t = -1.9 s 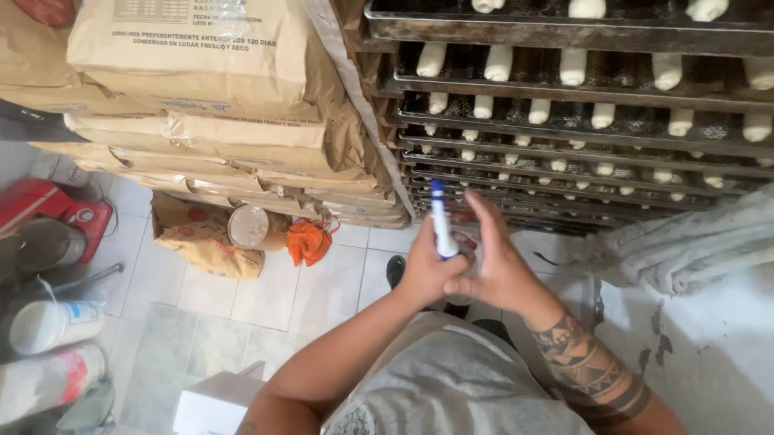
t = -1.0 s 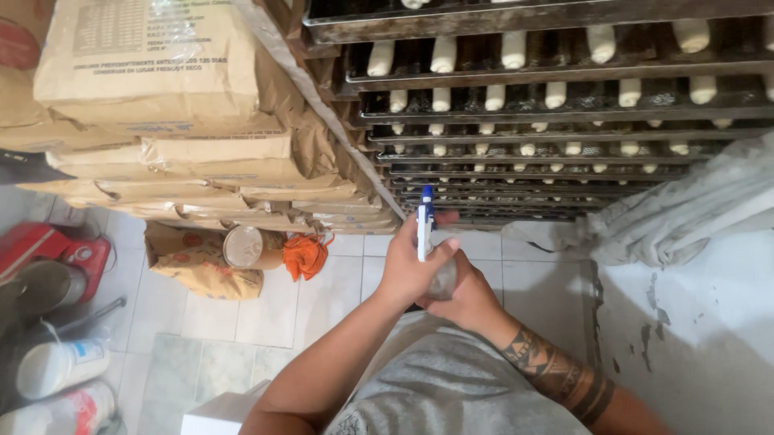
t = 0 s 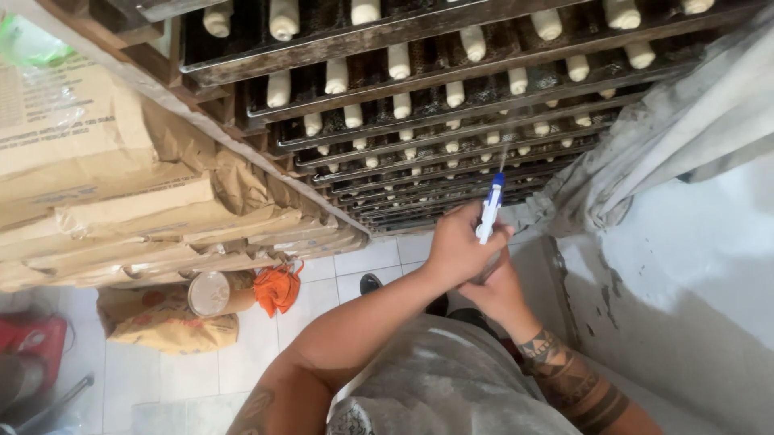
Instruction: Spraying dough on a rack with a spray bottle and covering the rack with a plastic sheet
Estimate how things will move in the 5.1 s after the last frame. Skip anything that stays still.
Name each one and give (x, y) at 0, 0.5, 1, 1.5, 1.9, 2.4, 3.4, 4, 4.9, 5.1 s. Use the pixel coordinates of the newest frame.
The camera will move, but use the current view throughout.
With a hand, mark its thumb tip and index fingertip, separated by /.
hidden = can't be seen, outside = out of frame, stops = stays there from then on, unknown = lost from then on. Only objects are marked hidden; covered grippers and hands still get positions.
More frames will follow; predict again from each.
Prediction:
clear spray bottle with blue and white trigger head: (486, 236) (550, 218) (546, 225) (493, 232) (465, 236) (441, 242) (386, 254) (350, 257) (357, 252) (376, 245)
left hand: (513, 230)/(497, 222) (585, 219)/(562, 206) (584, 228)/(563, 213) (526, 228)/(509, 212) (487, 230)/(478, 221) (462, 236)/(448, 222) (406, 243)/(398, 233) (366, 245)/(358, 239) (374, 238)/(364, 238) (392, 230)/(383, 236)
right hand: (453, 285)/(482, 239) (492, 256)/(522, 219) (496, 265)/(529, 234) (464, 277)/(486, 238) (436, 277)/(464, 235) (422, 283)/(448, 241) (374, 293)/(392, 249) (346, 298)/(364, 252) (347, 294)/(363, 248) (366, 287)/(380, 241)

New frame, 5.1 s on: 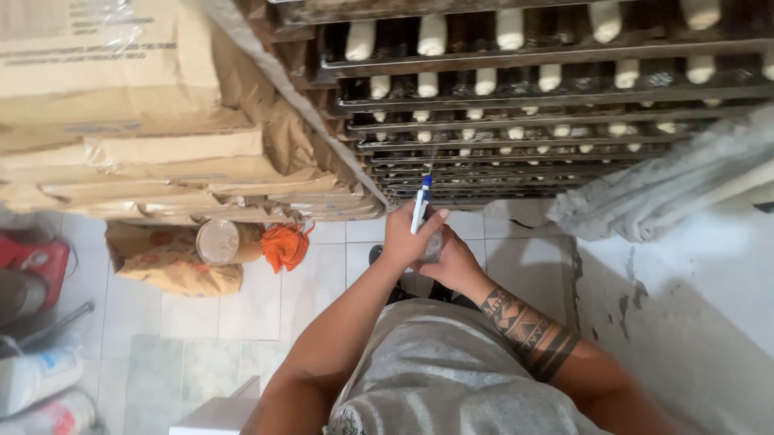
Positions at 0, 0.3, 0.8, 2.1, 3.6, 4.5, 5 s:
clear spray bottle with blue and white trigger head: (423, 227) (478, 220) (568, 225) (630, 217) (546, 215) (515, 220) (475, 220)
left hand: (447, 215)/(433, 219) (510, 210)/(493, 204) (606, 238)/(589, 197) (83, 44)/(91, 57) (74, 42)/(104, 67) (74, 27)/(101, 49) (78, 51)/(77, 82)
right hand: (406, 270)/(425, 222) (451, 250)/(480, 208) (523, 229)/(574, 202) (624, 202)/(647, 192) (535, 199)/(547, 193) (500, 206)/(511, 207) (458, 209)/(472, 212)

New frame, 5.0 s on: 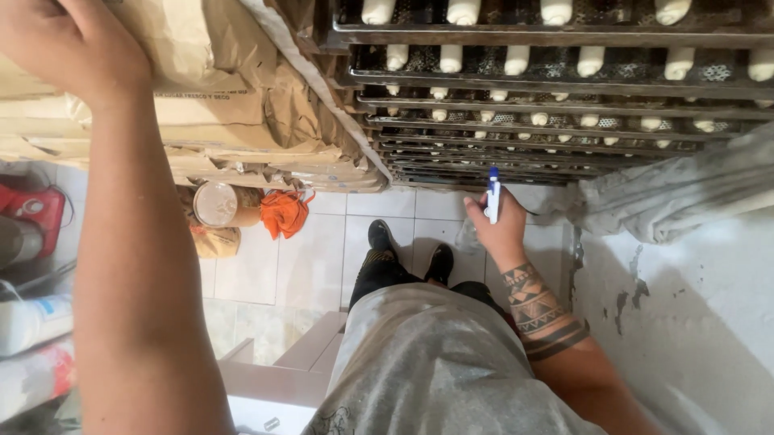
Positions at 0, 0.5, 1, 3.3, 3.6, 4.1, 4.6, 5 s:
clear spray bottle with blue and white trigger head: (484, 214) (455, 210) (421, 210) (516, 218) (451, 213) (455, 212) (472, 198) (463, 188)
left hand: outside/(52, 34) (76, 8)/(60, 35) (84, 11)/(61, 36) (37, 6)/(50, 40) outside (171, 48)/outside (264, 151)/(269, 123) (450, 213)/(451, 170)
right hand: (467, 201)/(481, 205) (434, 205)/(447, 204) (400, 205)/(416, 202) (501, 201)/(506, 196) (436, 200)/(440, 191) (436, 203)/(449, 196) (451, 201)/(461, 189) (448, 186)/(455, 169)

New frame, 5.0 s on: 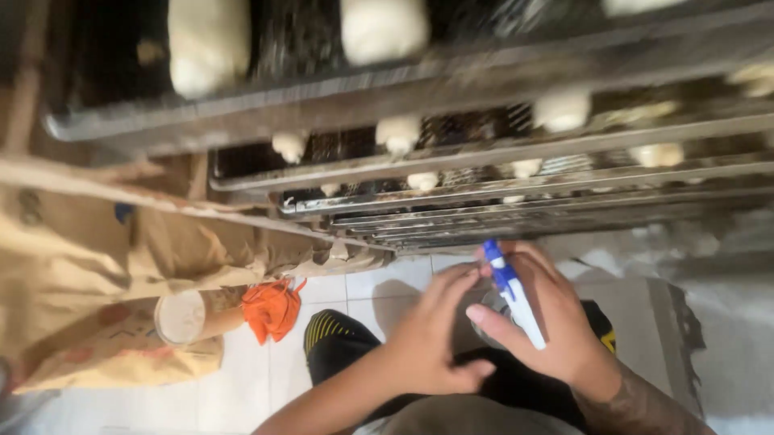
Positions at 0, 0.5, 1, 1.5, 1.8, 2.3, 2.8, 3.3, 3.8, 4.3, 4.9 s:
clear spray bottle with blue and white trigger head: (505, 308) (448, 322) (446, 343) (408, 362) (423, 361) (501, 361) (600, 358) (695, 375) (696, 381) (605, 337) (491, 331)
left hand: (489, 368)/(475, 273) (468, 346)/(460, 299) (453, 384)/(443, 338) (407, 410)/(407, 338) (423, 396)/(424, 342) (512, 419)/(502, 350) outside/(636, 337) outside outside (643, 393)/(650, 316) (504, 350)/(505, 331)
right hand: (474, 308)/(481, 269) (452, 400)/(466, 271) (435, 387)/(441, 324) (407, 406)/(405, 339) (416, 408)/(413, 337) (469, 387)/(481, 334) (540, 375)/(557, 333) (609, 388)/(652, 332) (608, 389)/(644, 343) (553, 360)/(578, 314) (471, 364)/(473, 319)

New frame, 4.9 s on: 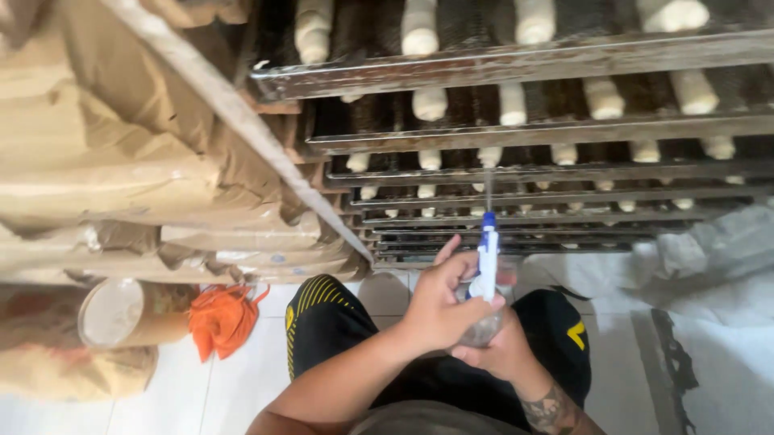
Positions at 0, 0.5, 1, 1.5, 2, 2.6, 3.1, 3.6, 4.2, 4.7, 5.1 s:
clear spray bottle with blue and white trigger head: (481, 294) (390, 301) (382, 301) (426, 305) (474, 308) (526, 315) (582, 315) (631, 328) (644, 321) (712, 328) (662, 314)
left hand: (500, 296)/(501, 278) (408, 296)/(399, 261) (397, 289)/(389, 255) (453, 295)/(438, 275) (501, 303)/(486, 292) (571, 329)/(558, 293) (645, 346)/(625, 285) (699, 364)/(689, 299) (610, 373)/(635, 294) (340, 274)/(335, 264) (338, 278)/(336, 273)
right hand: (454, 345)/(458, 296) (387, 361)/(395, 302) (379, 360)/(387, 297) (408, 365)/(423, 309) (443, 366)/(474, 287) (472, 358)/(513, 293) (507, 343)/(548, 302) (541, 344)/(572, 315) (651, 323)/(691, 288) (719, 299)/(725, 300) (659, 284)/(667, 279)

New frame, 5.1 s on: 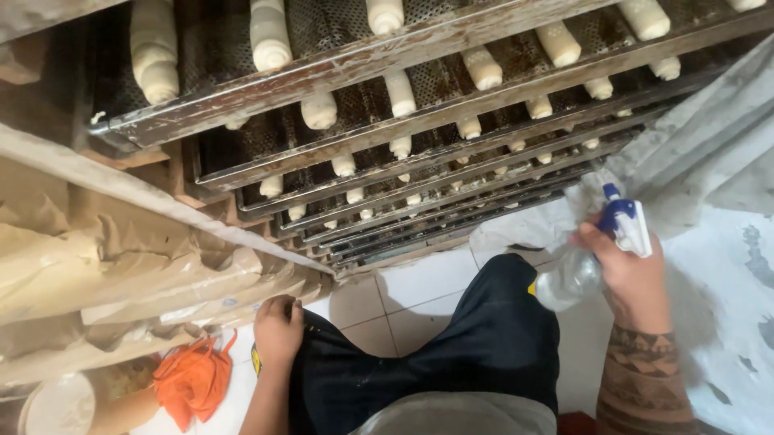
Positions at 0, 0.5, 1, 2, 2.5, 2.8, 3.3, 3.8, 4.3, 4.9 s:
clear spray bottle with blue and white trigger head: (593, 255) (577, 263) (593, 263) (565, 267) (497, 283) (473, 295) (446, 300) (417, 306) (374, 329) (390, 299)
right hand: (583, 228)/(589, 221) (567, 238)/(568, 238) (589, 248)/(585, 243) (554, 246)/(563, 244) (471, 268)/(486, 259) (446, 282)/(458, 273) (421, 293)/(438, 282) (392, 302)/(407, 292) (346, 331)/(361, 317) (363, 302)/(385, 292)

